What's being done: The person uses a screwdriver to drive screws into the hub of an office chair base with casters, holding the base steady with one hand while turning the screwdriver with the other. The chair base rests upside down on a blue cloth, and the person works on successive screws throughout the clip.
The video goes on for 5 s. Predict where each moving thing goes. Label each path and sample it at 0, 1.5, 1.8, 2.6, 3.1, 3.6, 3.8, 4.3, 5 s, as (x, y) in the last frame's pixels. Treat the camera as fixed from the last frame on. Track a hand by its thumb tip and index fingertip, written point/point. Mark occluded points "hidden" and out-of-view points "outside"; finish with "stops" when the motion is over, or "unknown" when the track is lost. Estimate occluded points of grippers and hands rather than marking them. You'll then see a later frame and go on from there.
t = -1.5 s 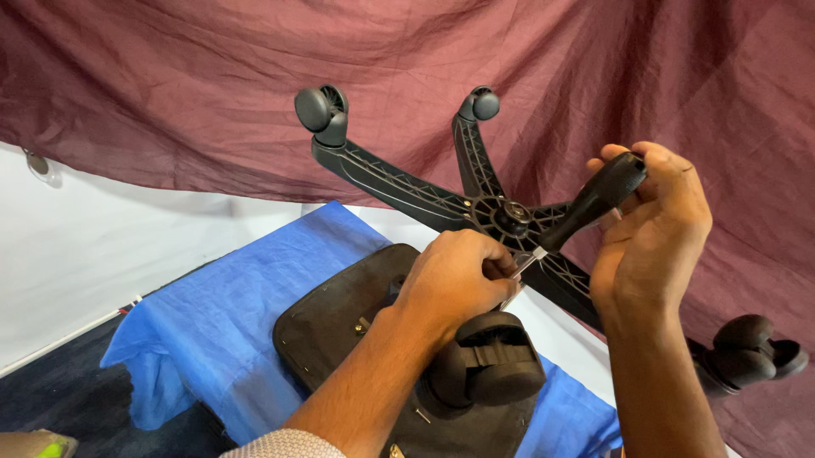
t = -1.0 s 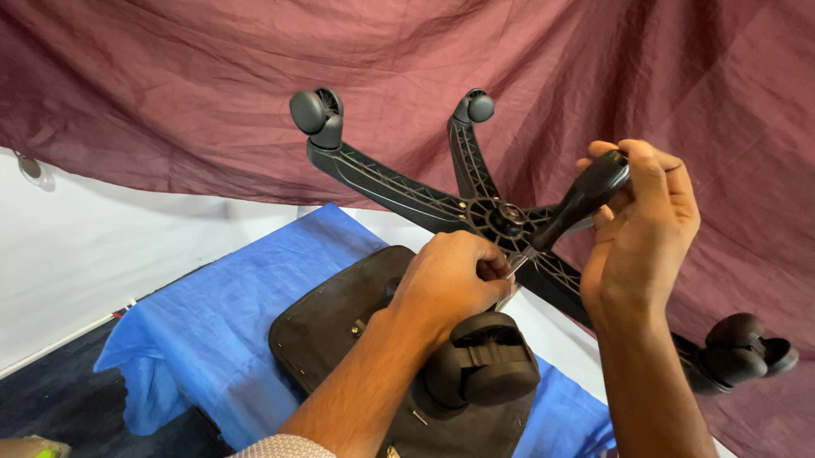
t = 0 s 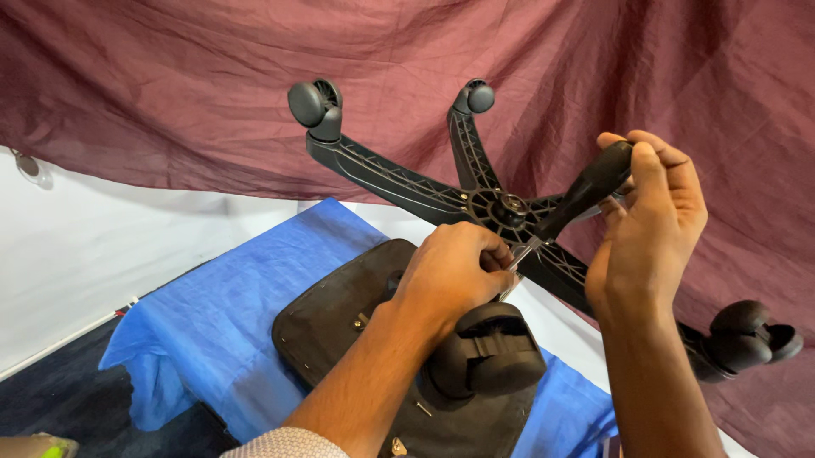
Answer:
right hand: (646, 150)/(638, 145) (637, 147)/(623, 136) (621, 134)/(632, 133) (627, 128)/(622, 126) (634, 139)/(627, 132) (626, 139)/(621, 132) (612, 127)/(627, 129) (616, 123)/(621, 127) (629, 143)/(623, 130)

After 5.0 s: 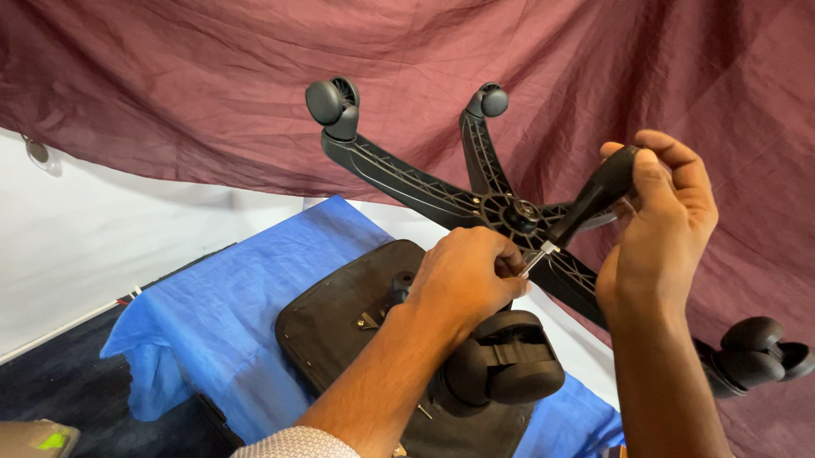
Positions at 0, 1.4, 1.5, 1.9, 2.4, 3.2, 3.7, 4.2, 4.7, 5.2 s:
black-handled screwdriver: (586, 205) (589, 209) (588, 205) (586, 207) (589, 207) (590, 205) (590, 206) (590, 206) (578, 203) (570, 197)
right hand: (652, 152)/(647, 139) (642, 138)/(646, 136) (653, 153)/(661, 136) (637, 143)/(644, 139) (634, 137)/(651, 140) (656, 155)/(649, 147) (656, 157)/(656, 143) (649, 144)/(651, 144) (632, 122)/(636, 138) (628, 137)/(621, 136)

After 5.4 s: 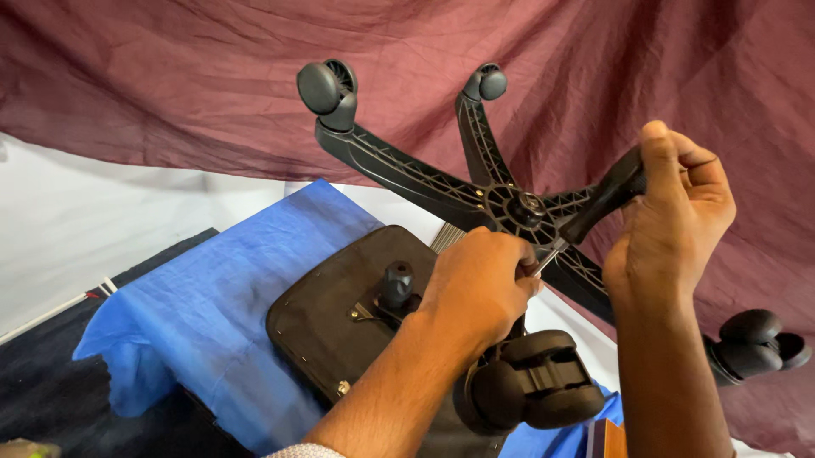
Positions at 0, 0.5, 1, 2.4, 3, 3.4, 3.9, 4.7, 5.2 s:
black-handled screwdriver: (601, 202) (600, 200) (602, 208) (597, 209) (595, 209) (600, 214) (621, 204) (617, 222) (615, 218)
left hand: (541, 284)/(533, 272) (532, 281)/(525, 271) (527, 280)/(522, 268) (528, 280)/(520, 277) (524, 279)/(517, 274) (522, 285)/(519, 275) (542, 271)/(531, 265) (534, 292)/(536, 280) (529, 293)/(526, 280)
right hand: (662, 126)/(666, 135) (667, 128)/(668, 138) (679, 167)/(677, 157) (657, 149)/(676, 148) (656, 153)/(671, 149) (655, 151)/(675, 154) (666, 160)/(707, 131) (672, 197)/(701, 167) (696, 188)/(697, 167)

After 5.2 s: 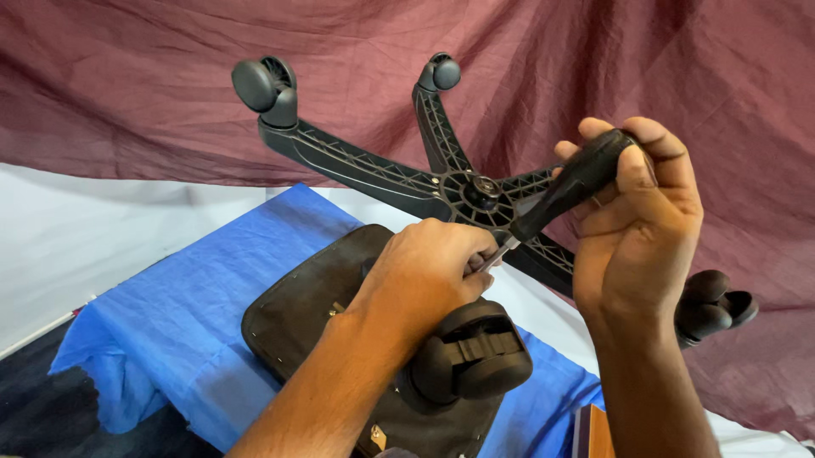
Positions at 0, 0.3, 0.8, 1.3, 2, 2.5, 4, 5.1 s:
black-handled screwdriver: (560, 196) (558, 199) (554, 193) (556, 199) (555, 192) (564, 185) (545, 191) (556, 188)
left hand: (487, 282)/(485, 268) (490, 282)/(483, 269) (488, 281)/(480, 270) (486, 284)/(479, 275) (491, 283)/(479, 271) (491, 263)/(481, 271) (462, 270)/(463, 273) (482, 280)/(470, 273)
right hand: (635, 156)/(634, 134) (631, 139)/(635, 140) (619, 130)/(618, 127) (626, 137)/(621, 140) (636, 145)/(621, 122) (651, 135)/(640, 106) (613, 127)/(612, 120) (647, 128)/(634, 101)

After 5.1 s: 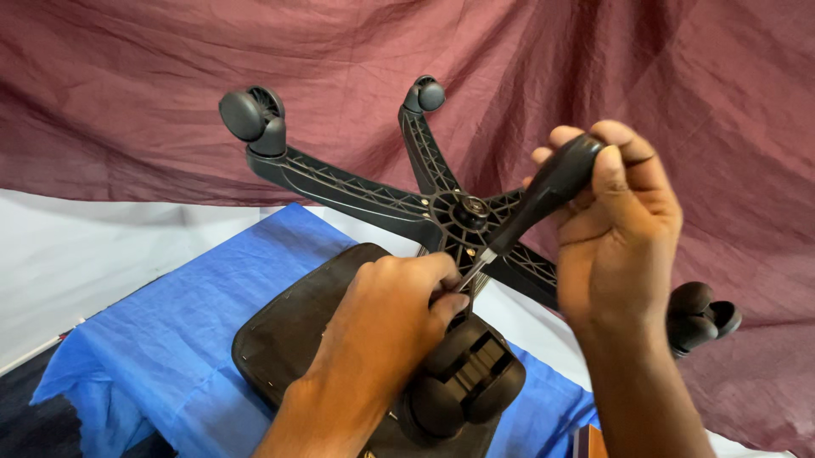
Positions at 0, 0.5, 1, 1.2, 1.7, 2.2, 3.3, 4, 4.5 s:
black-handled screwdriver: (534, 206) (522, 210) (516, 209) (517, 207) (551, 196) (530, 208) (525, 203) (510, 204) (520, 203)
left hand: (466, 296)/(455, 289) (454, 305)/(453, 291) (453, 307)/(455, 292) (452, 307)/(450, 299) (452, 267)/(453, 260) (454, 272)/(456, 272) (456, 274)/(445, 264) (456, 273)/(455, 276) (453, 273)/(454, 267)
right hand: (616, 150)/(603, 125) (581, 157)/(588, 138) (572, 152)/(577, 131) (582, 168)/(573, 134) (626, 153)/(629, 125) (572, 156)/(590, 147) (580, 170)/(595, 143) (558, 155)/(559, 138) (572, 139)/(574, 136)

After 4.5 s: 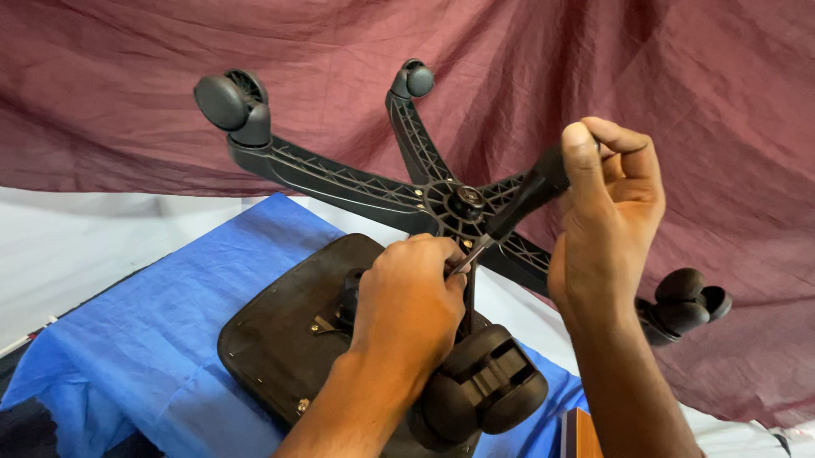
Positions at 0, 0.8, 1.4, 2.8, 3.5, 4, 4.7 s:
right hand: (584, 130)/(586, 126) (599, 149)/(595, 135) (613, 128)/(601, 125) (583, 135)/(596, 116) (603, 143)/(595, 133) (590, 145)/(600, 127) (594, 143)/(585, 133)

